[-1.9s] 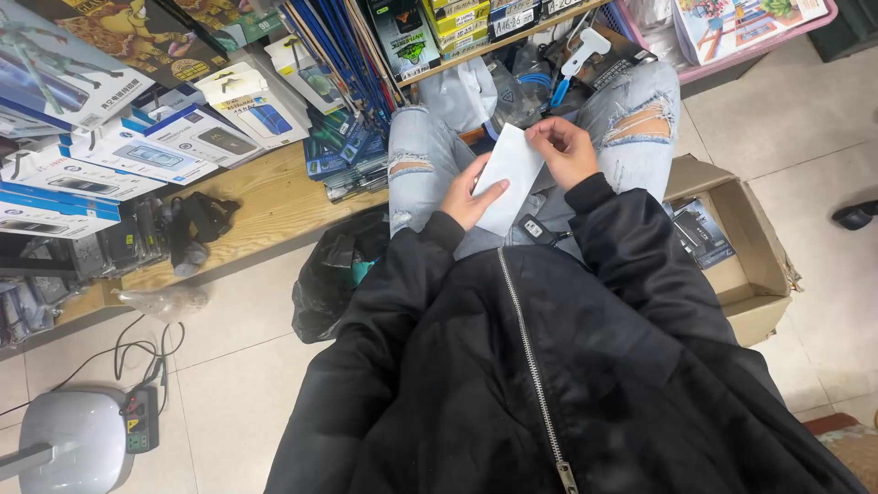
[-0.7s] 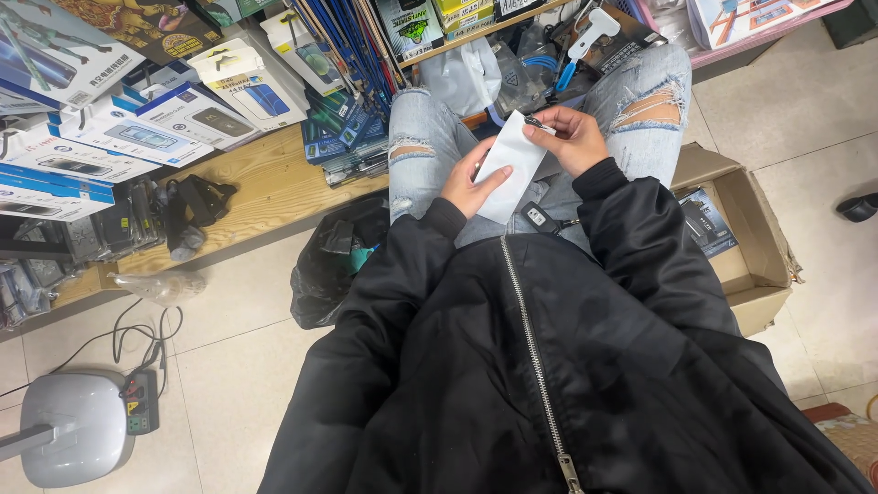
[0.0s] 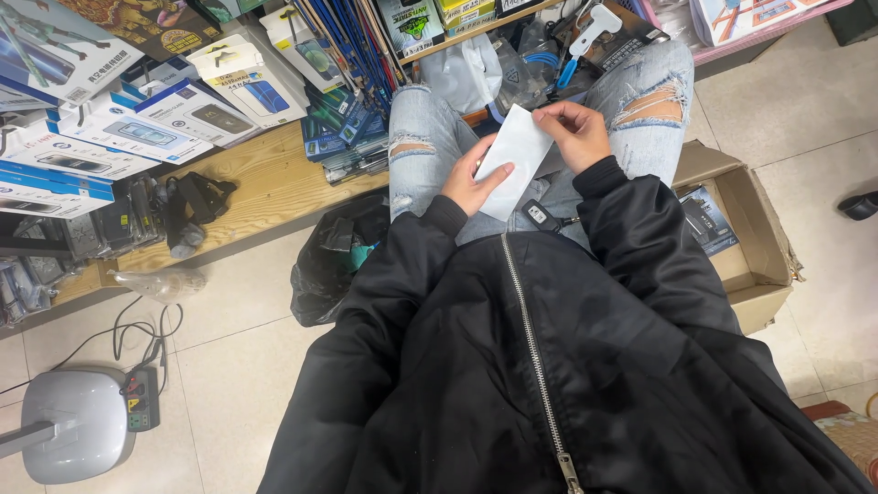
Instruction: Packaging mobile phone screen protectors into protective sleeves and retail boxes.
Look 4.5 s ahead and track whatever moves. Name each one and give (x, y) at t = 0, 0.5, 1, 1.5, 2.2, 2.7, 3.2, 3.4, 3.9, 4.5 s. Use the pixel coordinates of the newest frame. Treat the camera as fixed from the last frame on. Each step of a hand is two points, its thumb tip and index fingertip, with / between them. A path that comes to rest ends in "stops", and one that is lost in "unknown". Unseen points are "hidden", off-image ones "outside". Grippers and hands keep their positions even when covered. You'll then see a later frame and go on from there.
white paper sleeve: (513, 162) (515, 164) (508, 156) (519, 149) (504, 153) (491, 141) (478, 135) (486, 137) (501, 149) (487, 140)
screen protector with black printed backing: (539, 113) (537, 103) (536, 94) (603, 75) (542, 120) (521, 113) (502, 97) (513, 102) (537, 126) (519, 105)
left hand: (511, 167)/(505, 134) (515, 169)/(509, 137) (508, 160)/(505, 138) (504, 161)/(508, 164) (509, 164)/(500, 182) (494, 152)/(503, 155) (486, 142)/(488, 153) (489, 147)/(491, 158) (505, 162)/(503, 177) (496, 149)/(496, 163)
right hand: (533, 114)/(536, 115) (537, 111)/(539, 116) (542, 108)/(535, 116) (645, 68)/(633, 59) (566, 91)/(561, 80) (538, 112)/(535, 72) (505, 167)/(485, 142) (516, 142)/(494, 137) (557, 96)/(564, 54) (513, 148)/(492, 146)

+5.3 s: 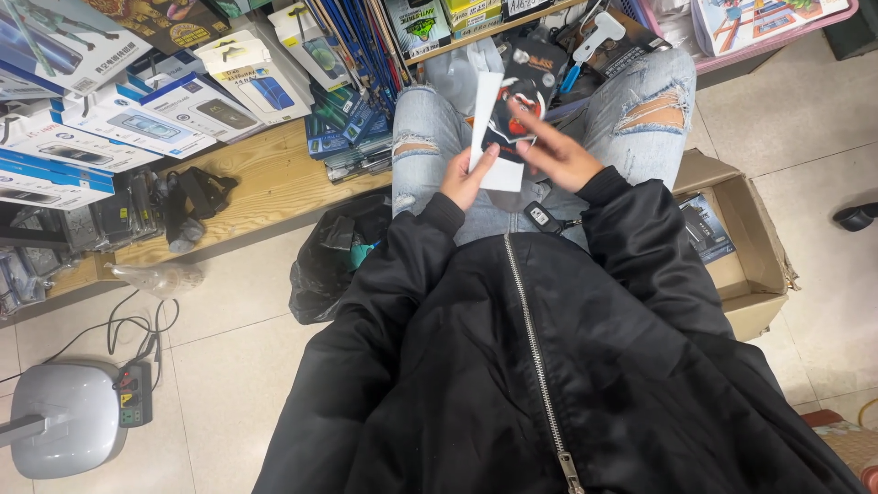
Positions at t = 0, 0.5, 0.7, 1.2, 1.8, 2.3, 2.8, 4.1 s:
white paper sleeve: (491, 137) (500, 143) (502, 143) (469, 130) (501, 145) (485, 135) (507, 149) (498, 143)
screen protector with black printed backing: (521, 100) (536, 115) (537, 115) (496, 90) (536, 120) (515, 100) (542, 124) (534, 111)
left hand: (495, 149)/(500, 160) (503, 156)/(504, 169) (504, 156)/(509, 164) (480, 133)/(485, 148) (507, 156)/(506, 170) (490, 147)/(497, 148) (508, 160)/(510, 174) (505, 154)/(503, 170)
right hand: (518, 146)/(511, 105) (556, 107)/(543, 77) (575, 92)/(586, 51) (508, 163)/(488, 146) (563, 96)/(571, 55) (511, 161)/(490, 137) (574, 93)/(571, 60) (531, 123)/(521, 90)

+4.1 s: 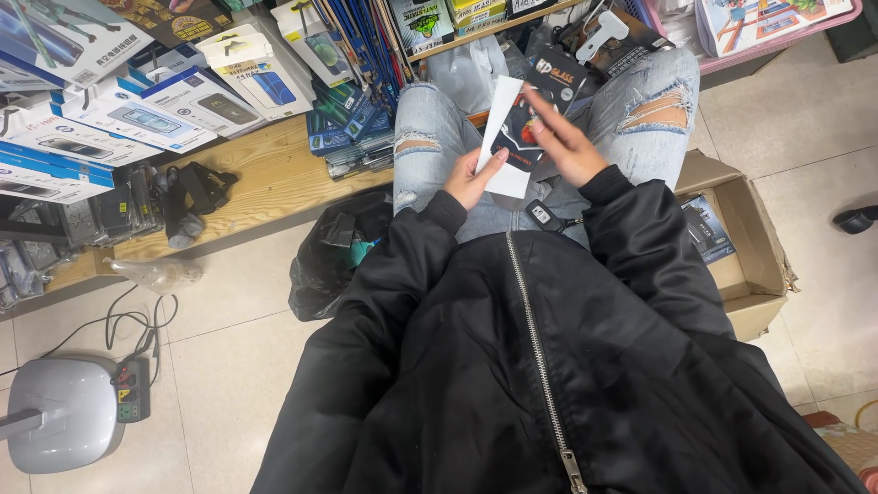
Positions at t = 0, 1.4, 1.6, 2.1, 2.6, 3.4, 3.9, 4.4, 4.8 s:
white paper sleeve: (501, 141) (486, 132) (492, 135) (503, 140) (477, 128) (507, 146) (499, 134) (512, 145) (511, 147)
screen protector with black printed backing: (538, 110) (516, 95) (527, 100) (538, 117) (507, 89) (544, 125) (533, 106) (546, 123) (549, 120)
left hand: (508, 153)/(505, 169) (491, 143)/(497, 149) (503, 144)/(501, 159) (505, 154)/(503, 171) (491, 133)/(495, 149) (514, 160)/(509, 175) (504, 146)/(504, 160) (515, 156)/(510, 171) (517, 156)/(513, 169)
right hand: (534, 122)/(525, 89) (520, 145)/(494, 138) (541, 116)/(508, 125) (580, 87)/(582, 50) (516, 147)/(497, 142) (588, 84)/(588, 52) (511, 151)/(491, 138) (572, 89)/(562, 65) (555, 103)/(566, 81)

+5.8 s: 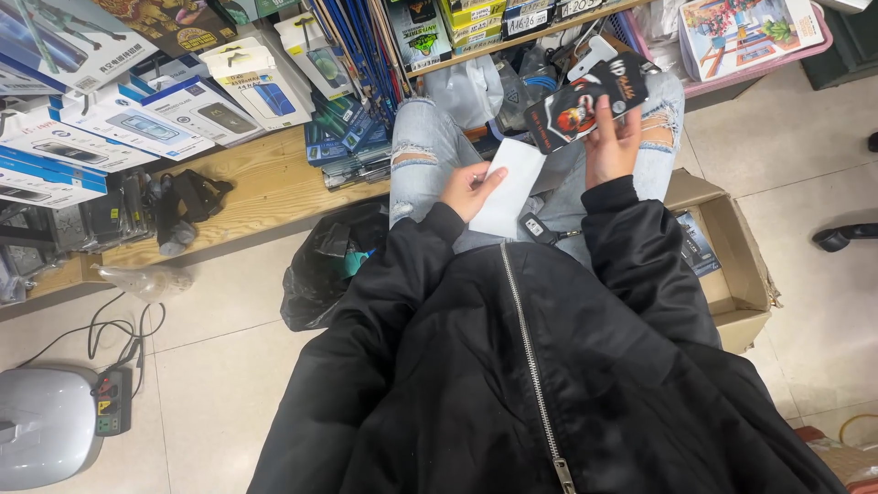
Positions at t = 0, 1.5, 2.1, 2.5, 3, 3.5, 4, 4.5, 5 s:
white paper sleeve: (506, 187) (506, 187) (500, 182) (500, 181) (514, 155) (538, 137) (722, 135) (671, 313) (648, 311)
screen protector with black printed backing: (586, 104) (550, 118) (514, 130) (517, 130) hidden hidden hidden hidden hidden
left hand: (506, 172)/(505, 171) (504, 164)/(508, 164) (495, 158)/(500, 155) (499, 156)/(504, 155) (498, 164)/(505, 162) (503, 168)/(506, 164) (505, 164)/(514, 169) (507, 168)/(513, 170) (513, 168)/(515, 169)
right hand: (602, 93)/(617, 82) (557, 116)/(578, 84) (517, 157)/(521, 115) (517, 161)/(519, 119) (532, 139)/(537, 113) (562, 116)/(565, 122) (794, 119)/(784, 116) (688, 314)/(701, 317) (664, 322)/(682, 322)

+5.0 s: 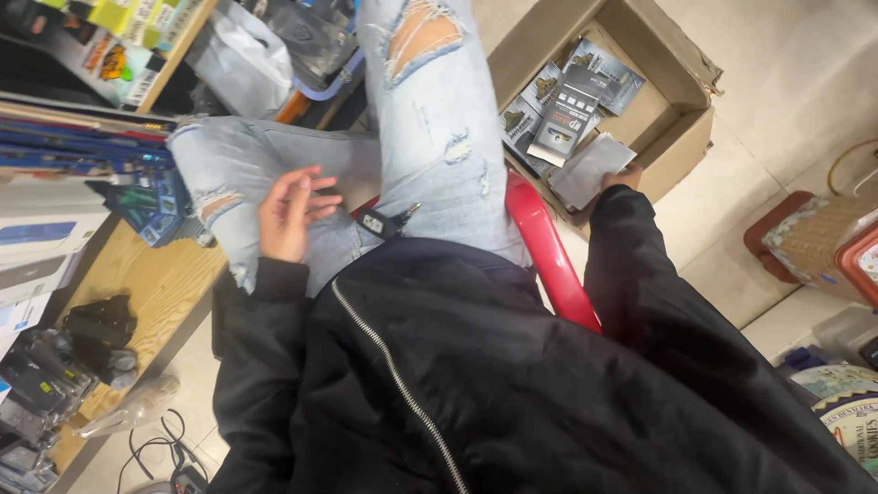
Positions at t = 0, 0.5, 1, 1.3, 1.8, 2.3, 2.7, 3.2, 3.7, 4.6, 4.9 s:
stack of white sleeves: (576, 184) (576, 184) (582, 166) (582, 169) (596, 169) (592, 151) (394, 237) (358, 235) (371, 231) (170, 235) (172, 228)
black and grey retail box: (567, 117) (567, 117) (567, 117) (567, 117) (567, 117) (567, 117) (567, 117) (555, 124) (563, 120) (240, 142) (264, 161)
left hand: (306, 177)/(316, 169) (318, 172)/(324, 163) (321, 167)/(326, 160) (319, 168)/(324, 161) (313, 171)/(319, 163) (293, 153)/(384, 142) (376, 174)/(413, 164) (339, 194)/(374, 113) (373, 189)/(395, 136) (97, 236)/(105, 194) (105, 220)/(109, 181)
right hand: (611, 174)/(630, 163) (606, 157)/(630, 134) (585, 159)/(619, 145) (586, 152)/(621, 149) (601, 165)/(621, 151) (634, 130)/(642, 96) (383, 177)/(371, 140) (578, 134)/(554, 95) (560, 160)/(531, 124) (230, 204)/(202, 107) (259, 214)/(216, 136)

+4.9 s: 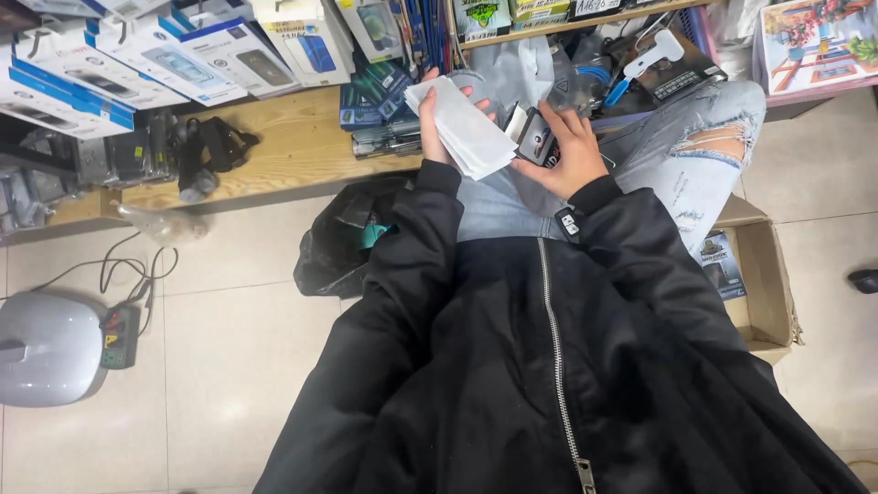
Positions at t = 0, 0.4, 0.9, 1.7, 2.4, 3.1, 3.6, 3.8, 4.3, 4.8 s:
stack of white sleeves: (462, 128) (454, 124) (453, 120) (461, 119) (501, 112) hidden hidden hidden hidden hidden
left hand: (432, 90)/(438, 71) (430, 89)/(420, 73) (431, 87)/(415, 67) (448, 87)/(431, 69) (522, 112)/(508, 85) (514, 107)/(520, 96) (524, 118)/(529, 88) (525, 120)/(533, 90) (514, 116)/(525, 91) (517, 112)/(537, 96)
right hand: (515, 164)/(540, 101) (506, 178)/(525, 112) (511, 167)/(522, 117) (512, 166)/(513, 123) (521, 148)/(532, 109) (523, 142)/(555, 88) (516, 150)/(550, 90) stops

